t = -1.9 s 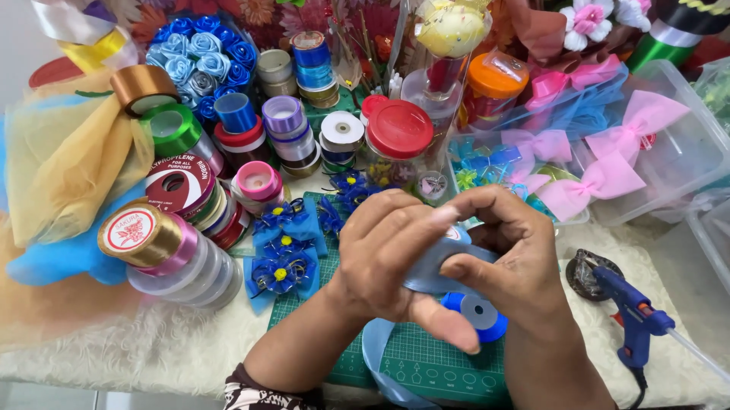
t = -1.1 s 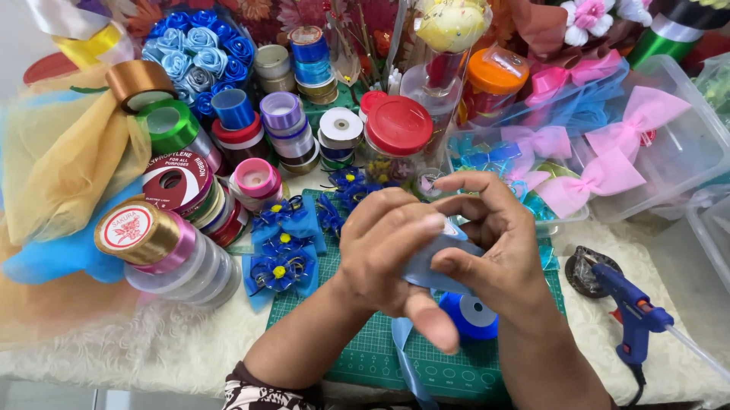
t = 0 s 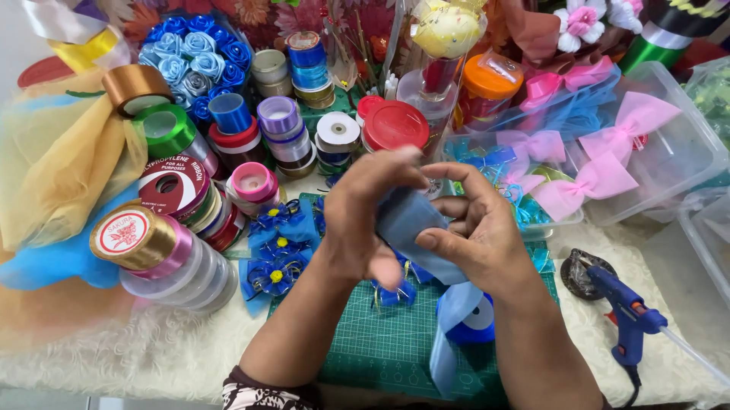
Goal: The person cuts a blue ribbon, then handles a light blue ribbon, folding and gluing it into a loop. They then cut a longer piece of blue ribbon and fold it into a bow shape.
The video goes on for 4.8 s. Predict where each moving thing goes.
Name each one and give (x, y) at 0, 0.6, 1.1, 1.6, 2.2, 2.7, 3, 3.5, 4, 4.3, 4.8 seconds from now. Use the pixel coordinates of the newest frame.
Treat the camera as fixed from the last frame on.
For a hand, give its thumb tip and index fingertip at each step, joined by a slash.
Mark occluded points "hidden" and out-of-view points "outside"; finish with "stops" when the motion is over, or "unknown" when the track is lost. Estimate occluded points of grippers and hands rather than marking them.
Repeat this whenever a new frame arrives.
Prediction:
light blue satin ribbon roll: (413, 228) (390, 199) (385, 190) (424, 186) (426, 181) (413, 190) (431, 203) (429, 184) (415, 182) (412, 191) (422, 183)
left hand: (379, 273)/(409, 153) (383, 254)/(380, 114) (301, 146)/(350, 112) (378, 227)/(400, 123) (357, 165)/(393, 116) (339, 156)/(379, 134) (424, 237)/(435, 142) (402, 199)/(415, 124) (355, 153)/(391, 112) (364, 172)/(400, 117) (412, 191)/(414, 121)
right hand: (422, 236)/(428, 173) (421, 204)/(420, 208) (404, 203)/(417, 190) (437, 188)/(444, 157) (437, 190)/(442, 148) (419, 201)/(425, 150) (421, 206)/(427, 157) (427, 198)/(429, 152) (418, 198)/(422, 153) (413, 200)/(413, 155) (427, 188)/(421, 150)

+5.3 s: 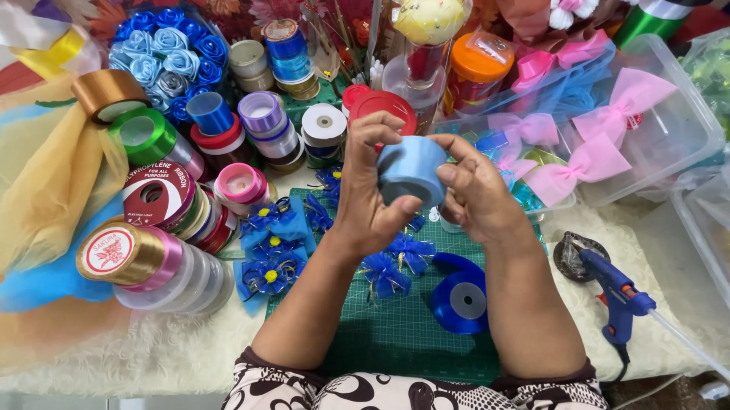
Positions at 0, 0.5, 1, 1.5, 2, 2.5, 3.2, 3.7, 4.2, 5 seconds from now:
light blue satin ribbon roll: (411, 172) (416, 171) (410, 167) (426, 155) (425, 170) (423, 178) (438, 191) (445, 202) stops
blue hot glue gun: (619, 295) (619, 295) (619, 295) (619, 295) (619, 295) (617, 293) (579, 295) (521, 254) stops
left hand: (414, 201)/(397, 142) (398, 167)/(408, 142) (392, 153)/(402, 135) (431, 161)/(422, 128) (424, 162)/(431, 153) (430, 169)/(434, 162) (454, 184)/(436, 176) (466, 200)/(443, 190) stops
right hand: (443, 172)/(426, 145) (444, 153)/(430, 138) (398, 202)/(416, 138) (424, 172)/(442, 131) (592, 323)/(599, 333) (595, 301)/(608, 307) (558, 305)/(568, 288) (510, 266)/(523, 263) (509, 264)/(526, 273) (514, 262)/(530, 273)

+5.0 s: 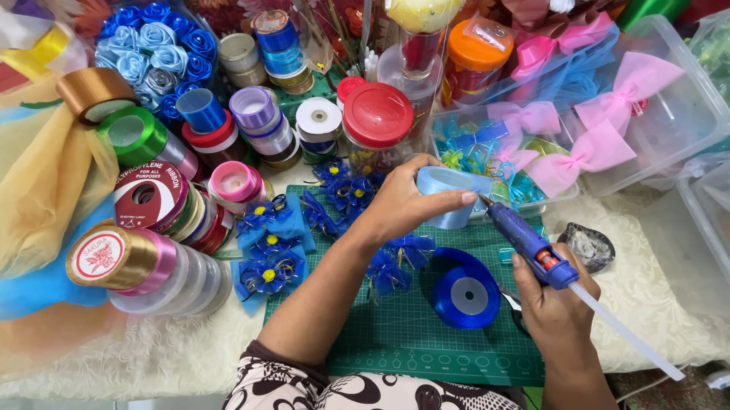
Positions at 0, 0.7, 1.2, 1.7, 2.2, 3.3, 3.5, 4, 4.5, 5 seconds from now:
light blue satin ribbon roll: (448, 196) (451, 197) (450, 196) (442, 184) (434, 164) (461, 203) (459, 198) (456, 191) (318, 108) (175, 80)
blue hot glue gun: (530, 245) (533, 245) (536, 243) (628, 270) (630, 281) stops
left hand: (469, 198)/(448, 181) (472, 201)/(451, 182) (471, 200)/(451, 181) (456, 174)/(448, 169) (426, 152)/(440, 150) (467, 192)/(485, 170) (466, 182)/(483, 165) (470, 181)/(471, 160) (330, 104)/(304, 87) (205, 63)/(143, 69)
right hand: (518, 256)/(535, 266) (520, 256)/(535, 265) (525, 254)/(541, 262) (614, 275)/(626, 280) (657, 290)/(705, 287) (471, 283)/(512, 165) (458, 283)/(504, 171) (461, 270)/(498, 171) (570, 305)/(606, 224) (568, 301)/(576, 264)

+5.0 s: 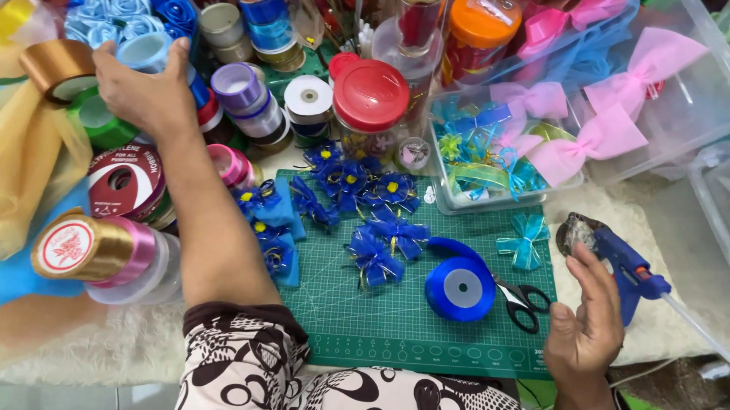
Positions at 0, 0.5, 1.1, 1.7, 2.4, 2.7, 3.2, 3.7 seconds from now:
royal blue satin ribbon roll: (460, 289) (460, 289) (460, 289) (460, 289) (460, 289) (460, 289) (454, 293) (469, 277)
teal organza bow with gold trim: (522, 241) (522, 241) (586, 167) (498, 126) stops
left hand: (182, 38)/(112, 44) (209, 35)/(76, 29) (449, 199)/(455, 166) (418, 179)/(419, 170) (390, 160)/(401, 171) (292, 149)/(317, 122) (346, 261)/(320, 218) (373, 297)/(353, 248)
right hand: (561, 303)/(572, 263) (517, 279)/(514, 257) (571, 219)/(587, 191) (517, 193)/(519, 185) (665, 279)/(661, 279) (610, 285)/(613, 288) (432, 315)/(471, 252) (457, 300)/(487, 235)

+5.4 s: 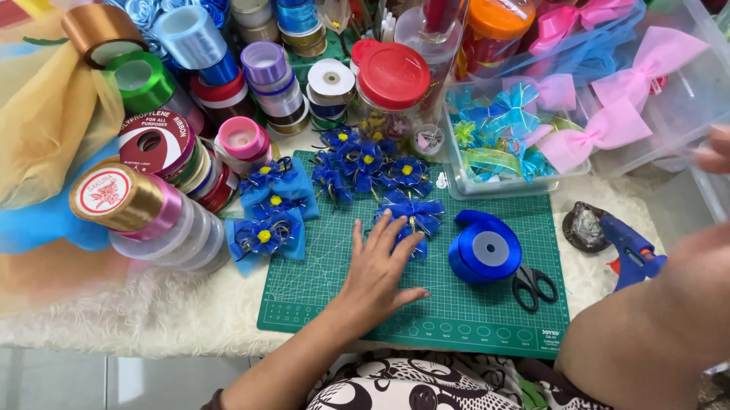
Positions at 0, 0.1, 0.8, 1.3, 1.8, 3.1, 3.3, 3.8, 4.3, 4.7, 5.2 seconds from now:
royal blue satin ribbon roll: (485, 251) (485, 251) (485, 251) (485, 251) (485, 251) (481, 246) (471, 248) (468, 248) (468, 228) (466, 220) (469, 221)
blue hot glue gun: (633, 253) (633, 253) (633, 253) (636, 251) (655, 237) (657, 229) stops
dark glue-crusted dish: (585, 228) (585, 228) (585, 228) (585, 228) (607, 207) stops
left hand: (424, 293)/(418, 232) (418, 284)/(407, 219) (417, 286)/(399, 229) (582, 230)/(575, 239) (594, 196)/(582, 210) (422, 255)/(424, 218) (437, 236)/(439, 195) (435, 201)/(441, 195) (393, 211)/(399, 205) (369, 241)/(375, 235) (349, 295)/(352, 290)
right hand: (654, 228)/(699, 140) (517, 194)/(538, 121) (584, 297)/(604, 301) (621, 271)/(640, 261) (649, 259)/(664, 245) (460, 268)/(498, 204) (458, 275)/(484, 211) (445, 274)/(481, 195) (454, 264)/(501, 196) (454, 257)/(492, 194) (453, 241)/(489, 191)

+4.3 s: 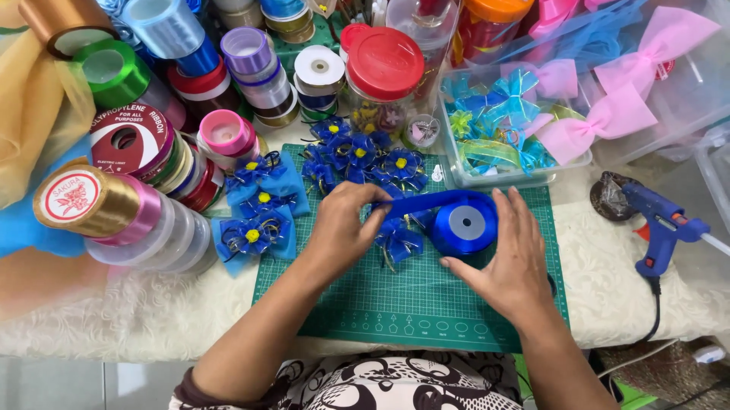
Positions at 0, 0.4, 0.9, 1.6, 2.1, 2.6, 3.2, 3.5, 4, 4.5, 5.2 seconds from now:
royal blue satin ribbon roll: (462, 224) (460, 216) (463, 217) (485, 221) (485, 220) (484, 219) (484, 218) (483, 221) (484, 226) (489, 224) (509, 209)
left hand: (383, 208)/(389, 202) (358, 240)/(363, 234) (335, 300)/(339, 295) (372, 333)/(379, 338) (411, 261)/(419, 269) (407, 251)/(405, 262) (407, 274)/(403, 281) (410, 285)/(412, 290) (400, 294)/(405, 292) (334, 324)/(317, 313) (277, 381)/(245, 355)
right hand: (448, 262)/(496, 190) (448, 254)/(487, 189) (446, 238)/(483, 186) (393, 348)/(396, 317) (396, 337)/(393, 323) (414, 285)/(434, 258) (421, 289)/(430, 276) (431, 297)/(424, 285) (429, 286)/(434, 274) (504, 255)/(524, 206) (486, 234)/(522, 188)

